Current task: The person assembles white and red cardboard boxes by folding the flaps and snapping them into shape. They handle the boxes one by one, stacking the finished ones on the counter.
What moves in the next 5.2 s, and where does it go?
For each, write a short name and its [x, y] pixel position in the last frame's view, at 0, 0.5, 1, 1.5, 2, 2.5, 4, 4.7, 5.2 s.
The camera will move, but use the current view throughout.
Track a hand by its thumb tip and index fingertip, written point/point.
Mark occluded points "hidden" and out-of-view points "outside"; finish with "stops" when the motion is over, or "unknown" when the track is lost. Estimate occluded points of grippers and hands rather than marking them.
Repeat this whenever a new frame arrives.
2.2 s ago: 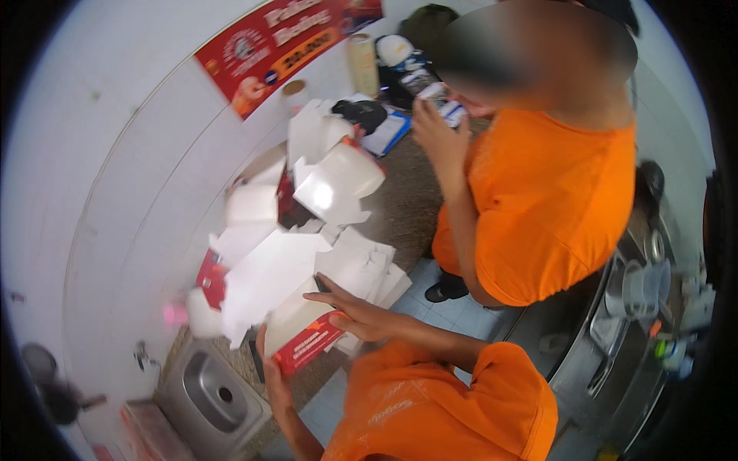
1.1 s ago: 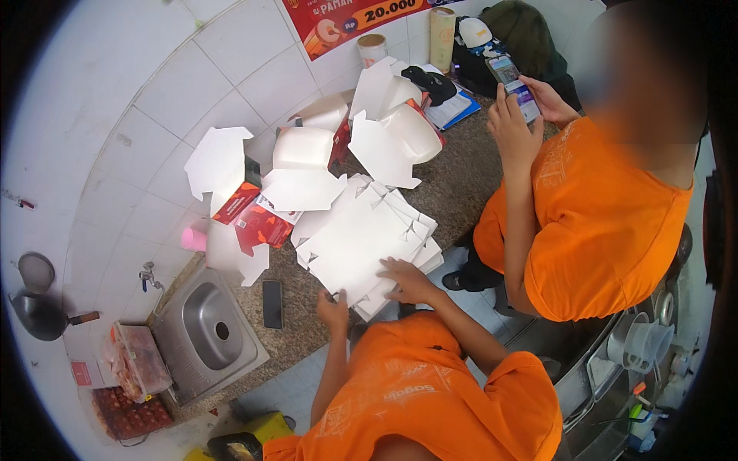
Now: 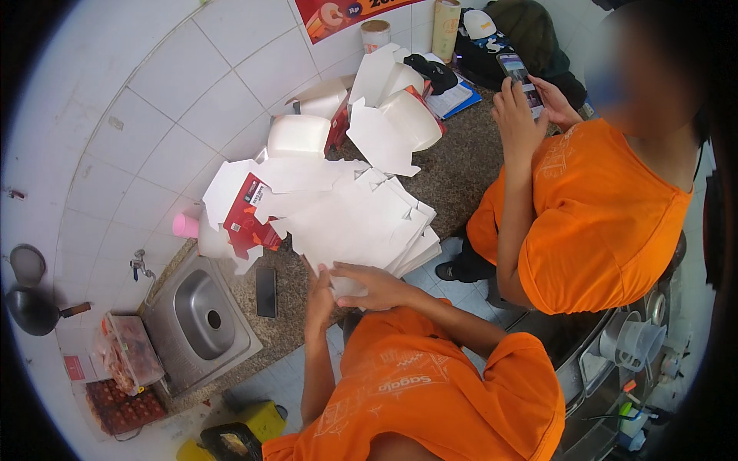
white and red cardboard box: [340, 230] [316, 219] [282, 287] [257, 266] [276, 251] [354, 282] [347, 295] [346, 296] [355, 291]
left hand: [318, 265]/[323, 263] [288, 295]/[258, 281] [263, 275]/[265, 266] [277, 269]/[277, 256] [282, 259]/[295, 250] [330, 279]/[338, 273] [338, 325]/[339, 325] [337, 317]/[344, 314] [338, 307]/[348, 306]
right hand: [343, 302]/[338, 266] [340, 266]/[335, 250] [327, 299]/[307, 261] [322, 275]/[308, 257] [329, 276]/[316, 253] [353, 245]/[347, 233] [328, 293]/[317, 278] [332, 279]/[326, 269] [340, 259]/[334, 255]

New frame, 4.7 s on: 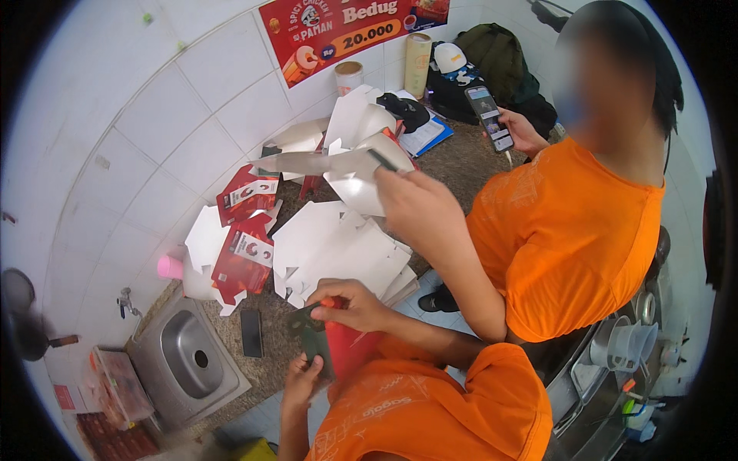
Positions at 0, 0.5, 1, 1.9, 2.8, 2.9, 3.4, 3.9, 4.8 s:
white and red cardboard box: [329, 337] [335, 332] [344, 335] [279, 313] [265, 292] [266, 293] [264, 297] [264, 298] [266, 304]
left hand: [322, 356]/[328, 353] [321, 347]/[331, 345] [334, 346]/[338, 347] [271, 334]/[280, 328] [275, 316]/[286, 306] [273, 317]/[283, 306] [263, 321]/[273, 304] [250, 318]/[270, 300] [276, 319]/[276, 310]
right hand: [314, 322]/[307, 314] [320, 304]/[314, 300] [338, 331]/[316, 324] [316, 340]/[308, 335] [289, 314]/[291, 302] [288, 316]/[291, 302] [285, 319]/[294, 304] [287, 321]/[299, 306] [294, 324]/[298, 304]

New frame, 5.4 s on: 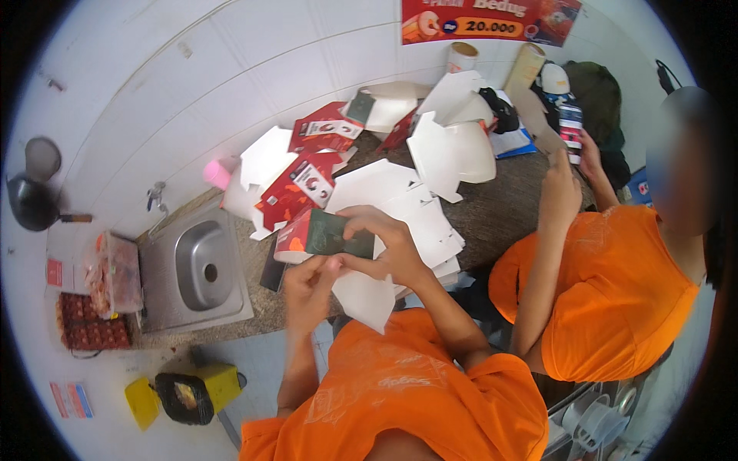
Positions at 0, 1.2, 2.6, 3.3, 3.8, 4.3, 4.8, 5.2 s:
white and red cardboard box: [330, 240] [287, 218] [247, 226] [249, 144] [251, 157] [242, 158] stops
white and red cardboard box: [404, 202] [404, 202] [404, 202] [404, 202] [304, 242] [247, 259] [295, 244] [294, 239]
left hand: [315, 259]/[327, 265] [263, 270]/[270, 235] [276, 272]/[242, 241] [277, 181]/[236, 160] [260, 181]/[244, 173] [341, 248]/[361, 248] [369, 253]/[371, 235] [362, 253]/[369, 247]
right hand: [342, 259]/[350, 235] [392, 253]/[405, 199] [356, 272]/[364, 222] [370, 288]/[379, 272] [397, 257]/[408, 267] [365, 271]/[369, 275] [391, 258]/[386, 271] [400, 250]/[397, 260]

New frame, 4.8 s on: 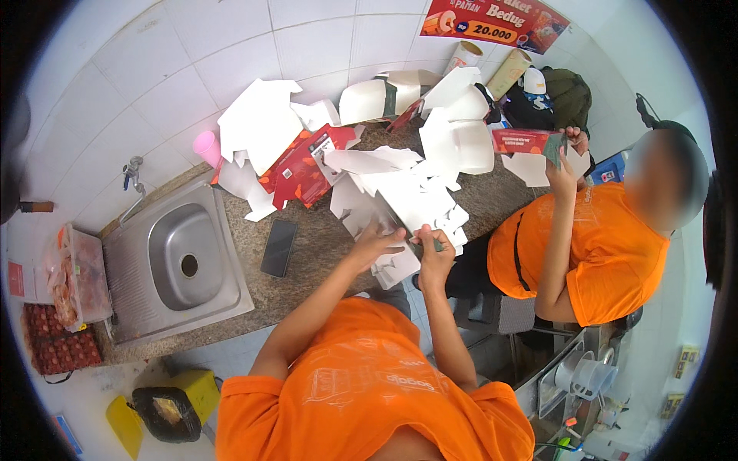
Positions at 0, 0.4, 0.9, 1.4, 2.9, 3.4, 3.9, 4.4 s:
white and red cardboard box: [409, 196] [413, 188] [403, 199] [394, 198] [343, 205] [318, 191] [347, 194] [350, 174]
left hand: [399, 224]/[388, 210] [387, 226]/[389, 221] [390, 233]/[392, 229] [395, 230]/[394, 225] [326, 248]/[324, 233] [354, 239]/[338, 212] [379, 207]/[375, 202] [386, 205]/[400, 208]
right hand: [426, 227]/[420, 241] [435, 218]/[430, 229] [407, 224]/[408, 219] [418, 223]/[413, 222] [380, 243]/[388, 224] [373, 269]/[377, 246] [411, 255]/[415, 237] [396, 265]/[406, 239]

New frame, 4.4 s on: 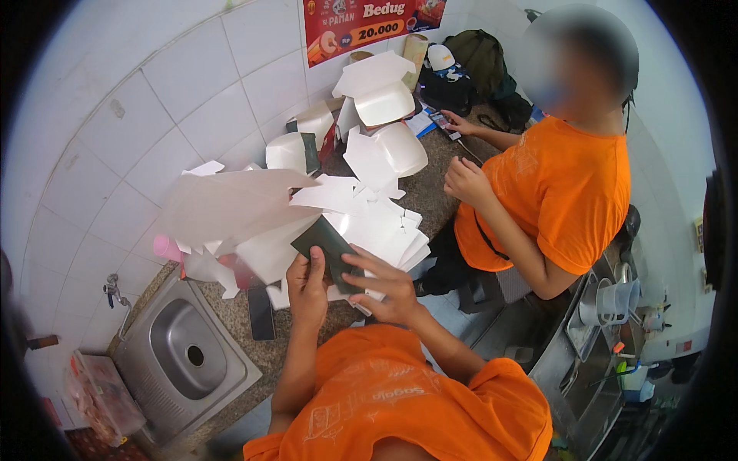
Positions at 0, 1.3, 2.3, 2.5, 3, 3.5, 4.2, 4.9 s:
white and red cardboard box: [283, 230] [348, 321] [320, 302] [348, 325] [345, 323] [293, 273] [269, 259] [278, 256]
left hand: [315, 250]/[332, 246] [334, 304]/[327, 279] [315, 339]/[315, 340] [342, 354]/[340, 355] [327, 322]/[337, 336] [280, 295]/[287, 295] [289, 286]/[300, 280] [286, 278]/[304, 275]
right hand: [349, 297]/[347, 271] [356, 325]/[349, 305] [360, 274]/[362, 257] [346, 304]/[338, 290] [339, 312]/[328, 298] [321, 318]/[312, 312] [312, 288]/[312, 274] [308, 285]/[320, 272]

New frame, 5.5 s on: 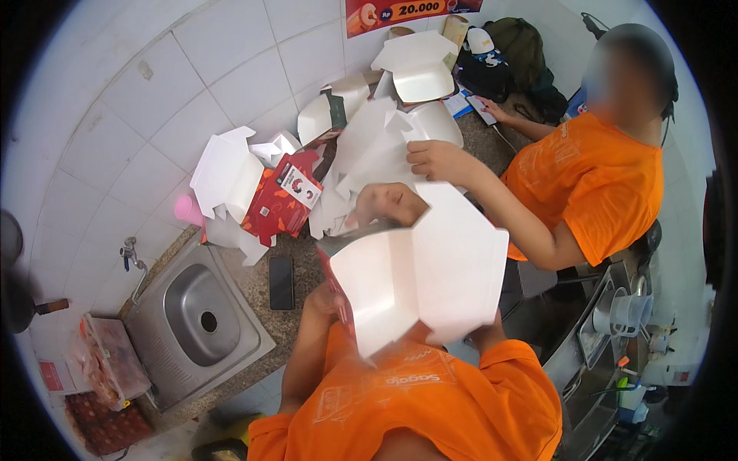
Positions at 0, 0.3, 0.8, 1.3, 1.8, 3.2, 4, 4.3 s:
white and red cardboard box: [404, 274] [276, 231] [306, 263] [345, 251] [311, 258] [327, 240] [291, 127] [291, 127]
white and red cardboard box: hidden hidden hidden hidden [416, 198] [416, 198] [406, 194] [400, 197]
left hand: [323, 279]/[341, 245] [301, 275]/[296, 247] [283, 277]/[299, 249] [291, 268]/[301, 243] [312, 281]/[300, 248] [297, 283]/[307, 265] [308, 190]/[287, 176] [352, 249]/[352, 243]
right hand: [372, 214]/[367, 214] [381, 245]/[351, 248] [382, 228]/[359, 237] [383, 226]/[374, 235] [369, 231]/[361, 238] [375, 286]/[370, 232] [448, 222]/[464, 211] [455, 213]/[460, 212]

